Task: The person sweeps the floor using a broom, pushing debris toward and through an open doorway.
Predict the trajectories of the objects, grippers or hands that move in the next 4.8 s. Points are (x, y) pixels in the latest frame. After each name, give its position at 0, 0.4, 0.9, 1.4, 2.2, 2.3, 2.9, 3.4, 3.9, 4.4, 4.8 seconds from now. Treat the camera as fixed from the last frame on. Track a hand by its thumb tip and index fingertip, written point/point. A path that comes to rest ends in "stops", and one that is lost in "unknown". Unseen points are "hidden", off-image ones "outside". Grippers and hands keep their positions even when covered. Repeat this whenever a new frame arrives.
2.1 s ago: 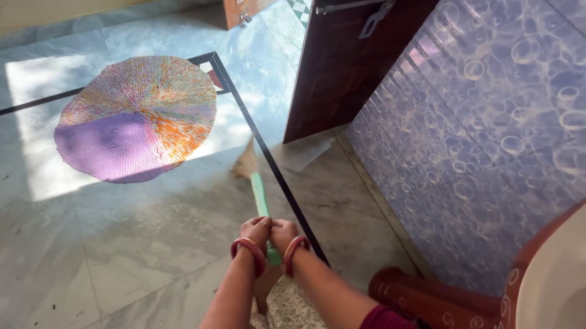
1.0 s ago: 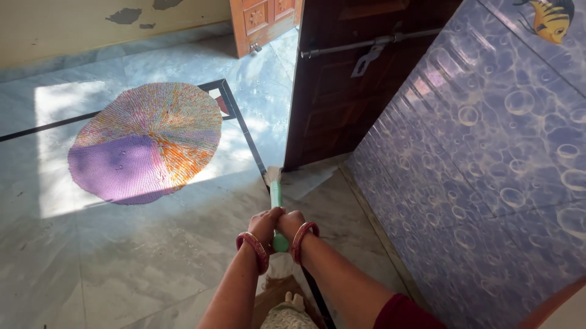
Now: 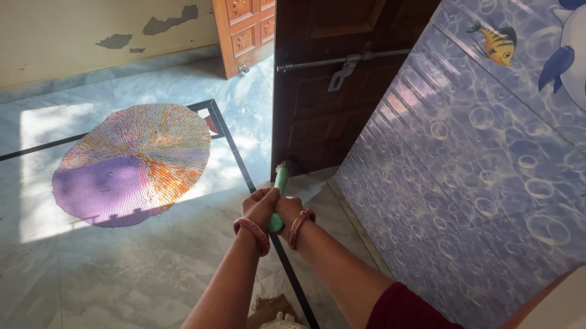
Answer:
grass broom with green handle: (282, 178) (274, 187) (197, 267) outside outside outside outside outside outside outside outside
left hand: (277, 190)/(277, 191) (266, 205)/(269, 205) (213, 306)/(218, 308) outside outside outside outside outside outside outside (135, 325)/(146, 328)
right hand: (271, 194)/(268, 200) (264, 212)/(261, 215) outside/(219, 323) outside outside outside outside outside outside outside outside

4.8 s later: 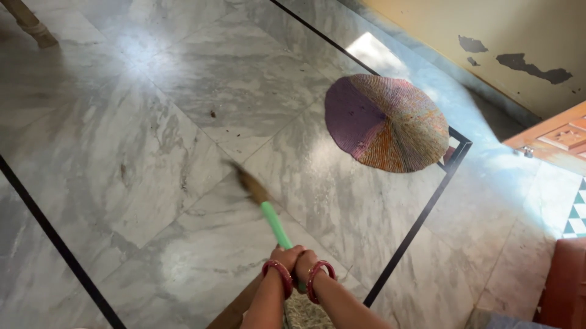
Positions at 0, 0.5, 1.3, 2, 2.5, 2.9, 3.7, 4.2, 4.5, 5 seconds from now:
grass broom with green handle: (270, 214) (268, 169) (239, 182) (223, 152) (207, 174) (249, 142) (221, 164) (252, 130) (223, 123) (174, 165)
left hand: (302, 243)/(297, 251) (291, 228)/(285, 225) (273, 209)/(271, 211) (250, 203)/(250, 199) (249, 205)/(249, 207) (262, 188)/(264, 188) (252, 190)/(253, 192) (262, 180)/(262, 177) (242, 172)/(240, 168) (207, 183)/(209, 185)
right hand: (295, 252)/(291, 256) (290, 234)/(293, 224) (271, 214)/(267, 219) (245, 202)/(247, 199) (245, 200)/(238, 201) (260, 185)/(256, 187) (256, 189)/(253, 191) (258, 176)/(257, 176) (238, 169)/(236, 168) (207, 185)/(210, 190)

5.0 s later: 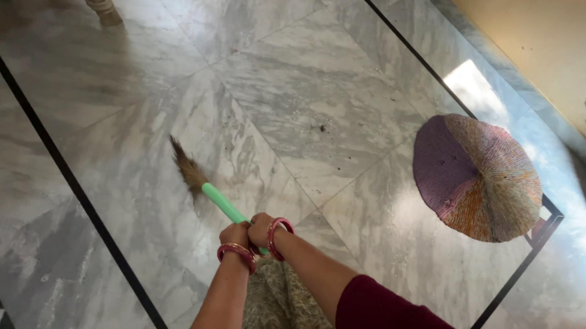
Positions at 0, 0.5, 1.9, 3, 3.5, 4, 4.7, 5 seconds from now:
grass broom with green handle: (215, 196) (290, 181) (291, 152) (265, 164) (213, 190) (238, 205) (235, 171) (283, 166)
left hand: (249, 224)/(251, 225) (295, 235)/(295, 232) (280, 201)/(280, 200) (246, 225)/(250, 210) (223, 244)/(223, 244) (232, 274)/(236, 269) (250, 220)/(250, 222) (266, 222)/(269, 219)
right hand: (249, 229)/(250, 233) (294, 236)/(291, 237) (271, 200)/(266, 201) (236, 228)/(238, 226) (212, 254)/(213, 252) (207, 294)/(217, 284) (246, 228)/(246, 223) (261, 223)/(264, 226)

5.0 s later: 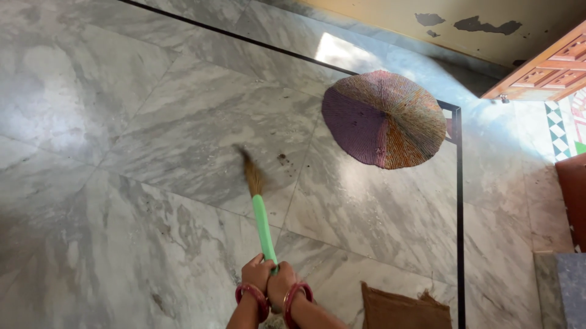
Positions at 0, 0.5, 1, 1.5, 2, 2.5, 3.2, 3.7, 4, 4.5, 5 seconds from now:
grass broom with green handle: (259, 208) (222, 207) (242, 163) (235, 122) (300, 81) (346, 80) (369, 115) (369, 141) (362, 145) (366, 151) (428, 131)
round purple and multicolored woven rug: (385, 118) (385, 118) (385, 118) (385, 118) (385, 118) (385, 118) (385, 118) (385, 118) (385, 118) (346, 97) (388, 104)
left hand: (271, 263)/(271, 259) (244, 248)/(246, 250) (259, 214)/(259, 210) (278, 171)/(275, 170) (347, 143)/(351, 144) (355, 105)/(352, 108) (381, 125)/(373, 125) (340, 157)/(327, 158) (332, 154)/(316, 165) (323, 131)/(311, 145) (398, 114)/(387, 111)
right hand: (270, 271)/(273, 271) (243, 254)/(245, 255) (254, 226)/(258, 223) (286, 195)/(293, 190) (325, 123)/(334, 128) (381, 119)/(376, 114) (381, 135)/(384, 128) (377, 161)/(380, 156) (370, 166)/(373, 160) (375, 173)/(378, 168) (422, 146)/(431, 145)

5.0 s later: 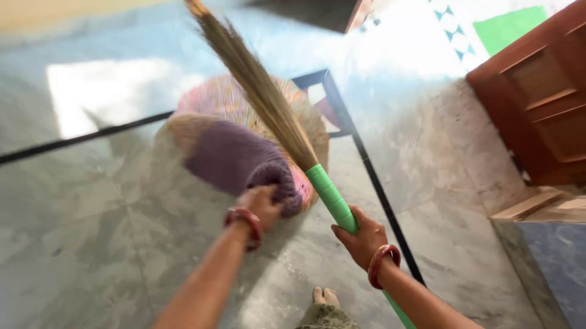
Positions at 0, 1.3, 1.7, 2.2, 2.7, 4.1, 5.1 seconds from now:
grass broom with green handle: (325, 187) (379, 136) (381, 135) (374, 139) (371, 132) (338, 231) outside
round purple and multicolored woven rug: (247, 146) (275, 137) (280, 142) (255, 146) (261, 128) outside outside
left hand: (266, 175)/(248, 179) (238, 29)/(212, 25) (252, 79)/(252, 74) (247, 85)/(228, 73) (245, 57)/(215, 60) (131, 255)/(110, 255) outside
right hand: (333, 225)/(343, 206) (379, 178)/(390, 170) (383, 178)/(397, 167) (381, 179)/(394, 166) (370, 173)/(382, 164) (357, 290)/(360, 249) outside

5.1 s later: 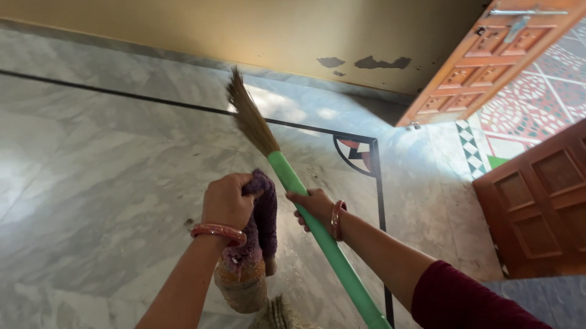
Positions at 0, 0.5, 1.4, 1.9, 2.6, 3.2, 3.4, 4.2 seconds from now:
grass broom with green handle: (287, 177) (244, 210) (171, 242) (93, 224) outside outside outside outside
round purple and multicolored woven rug: (247, 245) (256, 265) (190, 328) (115, 315) outside stops
left hand: (253, 194)/(256, 181) (243, 249)/(249, 232) outside outside (166, 317)/(186, 320) outside (209, 319)/(211, 321) outside
right hand: (287, 198)/(295, 208) (240, 219)/(249, 233) (181, 267)/(186, 261) (126, 263)/(120, 237) outside outside outside outside

